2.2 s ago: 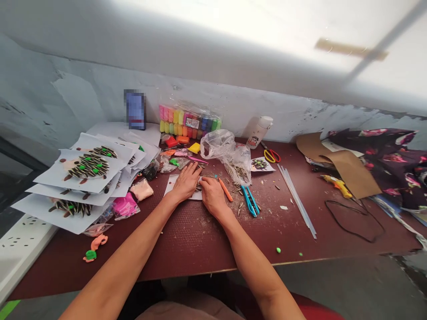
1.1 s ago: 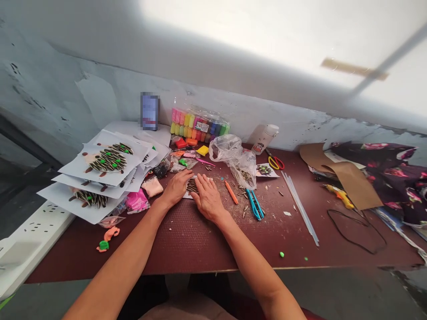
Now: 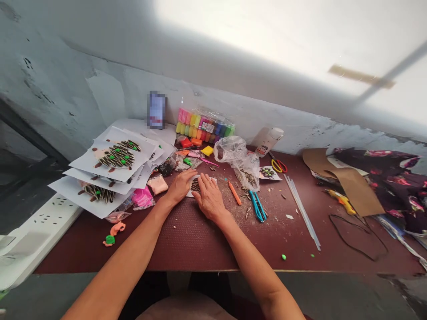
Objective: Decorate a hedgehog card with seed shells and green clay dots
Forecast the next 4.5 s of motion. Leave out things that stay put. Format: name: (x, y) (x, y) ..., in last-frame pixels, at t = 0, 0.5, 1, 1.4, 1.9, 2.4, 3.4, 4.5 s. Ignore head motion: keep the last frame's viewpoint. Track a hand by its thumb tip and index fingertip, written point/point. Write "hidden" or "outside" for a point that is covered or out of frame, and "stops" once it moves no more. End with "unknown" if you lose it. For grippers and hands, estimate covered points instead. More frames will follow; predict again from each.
left hand: (188, 180)/(199, 174) (181, 175)/(192, 169) (179, 174)/(187, 167) (179, 173)/(186, 168) (180, 171)/(187, 167) (185, 174)/(194, 172) (188, 177)/(199, 174) (195, 177)/(201, 176)
right hand: (192, 191)/(196, 177) (192, 194)/(195, 181) (192, 197)/(193, 183) (204, 187)/(204, 176) (223, 182)/(217, 174) (215, 183)/(210, 179) (207, 178)/(204, 178) (207, 177)/(207, 178)

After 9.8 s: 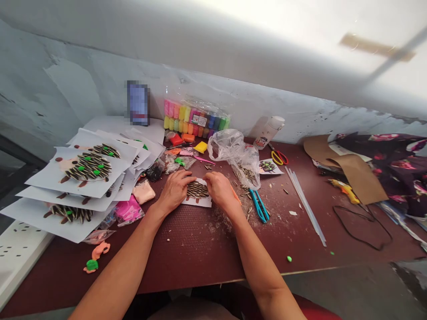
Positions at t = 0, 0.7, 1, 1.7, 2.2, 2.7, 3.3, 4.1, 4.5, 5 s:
right hand: (208, 180)/(202, 180) (210, 185)/(204, 186) (209, 185)/(204, 186) (208, 186)/(203, 186) (211, 185)/(206, 184) (214, 186)/(210, 187) (209, 184)/(205, 185) (208, 185)/(204, 187) (208, 184)/(203, 188) (212, 185)/(205, 184)

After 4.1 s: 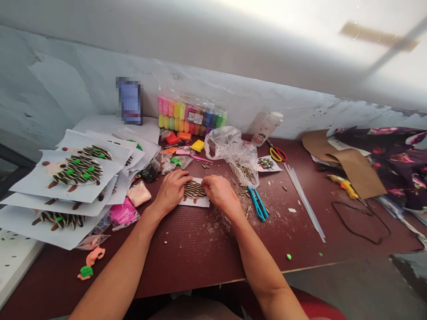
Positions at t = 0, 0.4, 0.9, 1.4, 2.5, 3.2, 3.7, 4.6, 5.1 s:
left hand: (182, 183)/(193, 178) (182, 183)/(193, 178) (181, 183)/(193, 178) (181, 183)/(193, 178) (182, 183)/(193, 178) (182, 183)/(193, 177) (176, 179)/(189, 172) (174, 175)/(182, 172) (160, 173)/(165, 157)
right hand: (206, 184)/(201, 186) (205, 184)/(201, 188) (209, 184)/(202, 184) (206, 184)/(199, 187) (211, 186)/(204, 186) (210, 192)/(201, 187) (218, 188)/(210, 177) (210, 179)/(204, 174) (212, 178)/(205, 174)

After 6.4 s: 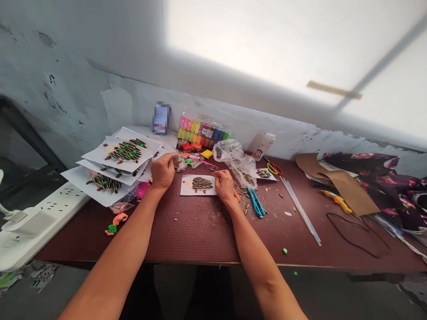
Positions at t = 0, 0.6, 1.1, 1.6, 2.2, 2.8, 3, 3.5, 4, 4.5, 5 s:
small clear bag of black clay: (176, 164) (186, 170) (177, 163) (170, 164) (169, 163) (169, 163) (177, 158) stops
small clear bag of green clay: (190, 162) hidden hidden (190, 161) (193, 160) (197, 152) (200, 155) (204, 166) (199, 168) (198, 167) (198, 171)
left hand: (172, 157)/(179, 156) (188, 163)/(190, 160) (169, 154)/(174, 151) (179, 171)/(186, 169) (178, 173)/(186, 168) (184, 173)/(188, 167) (186, 172)/(190, 170) (188, 156)/(195, 154) (199, 166)/(196, 167) (198, 165)/(195, 166) (199, 169)/(197, 168)
right hand: (218, 177)/(212, 174) (196, 165)/(193, 167) (184, 164)/(182, 165) (201, 161)/(195, 160) (199, 166)/(197, 168) (204, 156)/(202, 158) (204, 162)/(203, 164) (204, 166)/(207, 170) (202, 169)/(206, 171) stops

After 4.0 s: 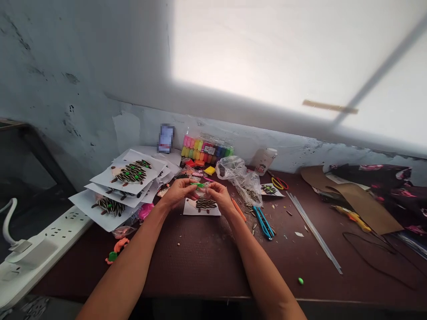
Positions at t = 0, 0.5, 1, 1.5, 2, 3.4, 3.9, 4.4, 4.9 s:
right hand: (205, 189)/(208, 190) (205, 188)/(207, 189) (205, 189)/(207, 190) (205, 187)/(207, 190) (205, 191)/(200, 188) (207, 191)/(208, 190) (204, 194)/(202, 194) (200, 192)/(197, 190) (200, 194)/(199, 192)

